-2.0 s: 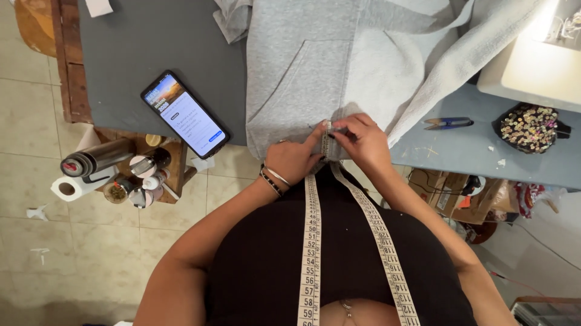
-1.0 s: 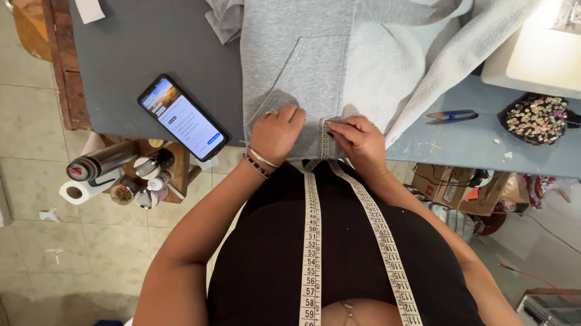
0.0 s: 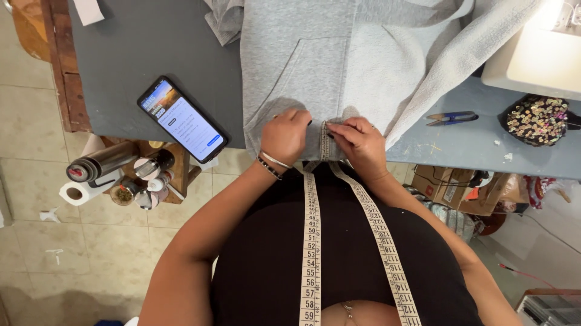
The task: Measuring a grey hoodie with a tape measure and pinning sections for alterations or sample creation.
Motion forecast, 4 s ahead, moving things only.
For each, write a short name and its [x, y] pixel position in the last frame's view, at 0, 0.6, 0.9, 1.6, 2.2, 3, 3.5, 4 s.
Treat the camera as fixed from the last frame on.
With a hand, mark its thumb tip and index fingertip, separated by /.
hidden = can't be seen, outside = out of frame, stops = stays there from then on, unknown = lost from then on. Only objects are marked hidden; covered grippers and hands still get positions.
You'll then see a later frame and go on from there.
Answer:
white tape measure: [324, 149] [325, 150] [325, 150] [324, 151] [325, 151] [326, 149] [330, 158] [321, 170]
left hand: [305, 121]/[305, 122] [313, 122]/[314, 123] [304, 122]/[305, 123] [316, 122]/[315, 123] [305, 122]/[308, 121] [311, 121]/[311, 118] [320, 144]/[332, 129] [320, 154]/[323, 140]
right hand: [334, 132]/[330, 126] [334, 132]/[330, 125] [333, 133]/[330, 124] [333, 133]/[330, 125] [334, 133]/[332, 125] [334, 132]/[330, 123] [335, 136]/[332, 125] outside

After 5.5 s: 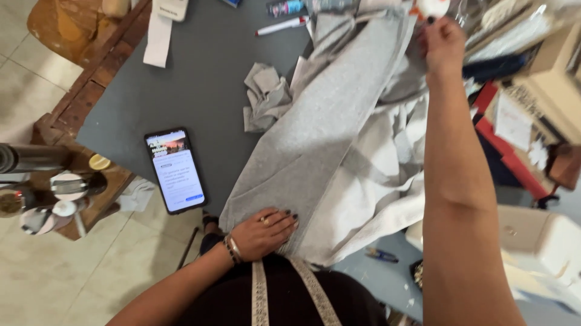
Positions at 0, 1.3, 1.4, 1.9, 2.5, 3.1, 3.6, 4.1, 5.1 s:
left hand: [286, 237]/[296, 226] [290, 218]/[296, 216] [291, 218]/[296, 217] [285, 217]/[287, 216] [285, 215]/[288, 214] [284, 233]/[282, 232] [281, 252]/[283, 251] stops
right hand: [429, 22]/[433, 33] [303, 232]/[303, 226] stops

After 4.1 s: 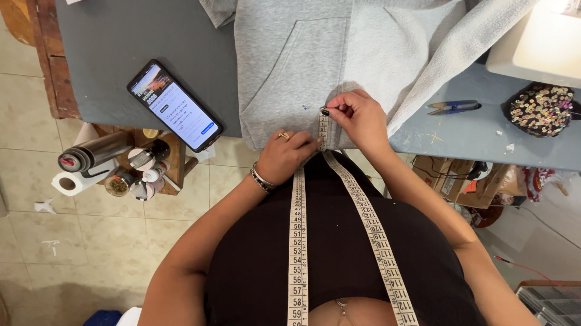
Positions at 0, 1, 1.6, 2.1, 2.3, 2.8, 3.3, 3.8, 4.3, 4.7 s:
white tape measure: [323, 140] [323, 139] [324, 139] [324, 140] [323, 140] [315, 144] [301, 145] [283, 141] [319, 142] [320, 142]
left hand: [314, 147]/[319, 143] [314, 146]/[317, 144] [314, 145]/[318, 143] [316, 145]/[318, 143] [315, 145]/[318, 143] [318, 150]/[316, 133] [291, 152]/[296, 143] [282, 147]/[283, 147] [316, 143]/[319, 148] [316, 144]/[318, 148]
right hand: [329, 112]/[331, 107] [331, 115]/[332, 108] [330, 112]/[332, 107] [331, 112]/[332, 107] [330, 112]/[332, 107] [322, 132]/[324, 127] [338, 116]/[343, 107] [337, 105]/[349, 87] [327, 119]/[324, 112] [323, 118]/[321, 113]

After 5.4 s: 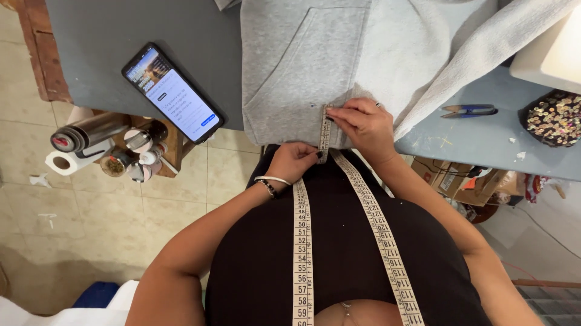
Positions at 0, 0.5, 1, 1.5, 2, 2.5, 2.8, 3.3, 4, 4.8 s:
grey hoodie: [354, 53] [354, 53] [354, 53] [354, 53] [354, 53] [354, 53] [362, 38] [381, 35] [381, 40] [362, 52]
white tape measure: [324, 140] [323, 141] [324, 140] [325, 140] [324, 141] [277, 141] [267, 148] [293, 146] [249, 116] [302, 168]
left hand: [316, 155]/[318, 152] [321, 152]/[319, 148] [322, 154]/[316, 149] [322, 154]/[315, 148] [321, 153]/[317, 146] [271, 157]/[271, 149] [255, 140]/[258, 146] [304, 151]/[283, 142] [252, 123]/[265, 113] [295, 157]/[293, 144]
right hand: [333, 113]/[331, 111] [331, 113]/[329, 111] [332, 113]/[330, 111] [331, 113]/[329, 110] [330, 114]/[328, 111] [344, 93]/[366, 66] [337, 64]/[349, 50] [428, 66]/[444, 58] [431, 108]/[433, 110] [326, 170]/[314, 143]

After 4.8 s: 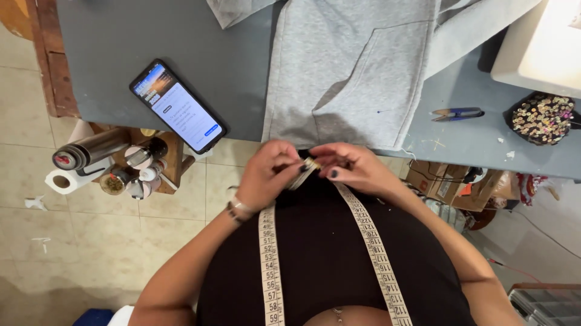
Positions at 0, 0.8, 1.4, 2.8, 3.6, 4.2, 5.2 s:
white tape measure: [304, 172] [311, 141] [317, 134] [308, 138] [306, 137] [299, 135] [296, 134]
left hand: [297, 161]/[294, 149] [304, 161]/[305, 151] [311, 151]/[308, 148] [306, 153]/[304, 150] [303, 150]/[304, 149] [295, 153]/[295, 152] [290, 150]/[288, 149]
right hand: [326, 172]/[314, 147] [322, 117]/[320, 114] [320, 102]/[324, 102] [311, 108]/[312, 106] [309, 106]/[307, 106] [304, 106]/[306, 104] [301, 105]/[302, 103]

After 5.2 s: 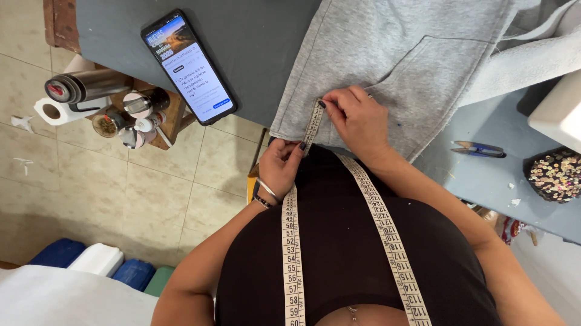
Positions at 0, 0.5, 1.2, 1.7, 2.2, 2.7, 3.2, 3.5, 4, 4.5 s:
grey hoodie: [395, 68] [395, 68] [395, 68] [395, 68] [395, 68] [399, 66] [399, 70] [393, 68] [385, 74] [381, 68]
white tape measure: [311, 130] [313, 129] [313, 128] [313, 125] [318, 118] [322, 116] [318, 126] [317, 128] [352, 160] [391, 158]
left hand: [301, 145]/[299, 142] [296, 158]/[294, 154] [316, 124]/[320, 122] [317, 122]/[321, 118] [318, 120]/[321, 117] [318, 123]/[328, 113] [320, 126]/[322, 113] [317, 116]/[325, 112] [358, 149]/[366, 144] [404, 139]/[407, 133]
right hand: [326, 102]/[328, 100] [325, 99]/[328, 99] [326, 99]/[331, 98] [328, 100]/[331, 98] [365, 93]/[365, 87] [437, 125]/[462, 117] [433, 125]/[467, 118] [394, 149]/[397, 145] [418, 132]/[444, 123] [377, 171]/[382, 161]

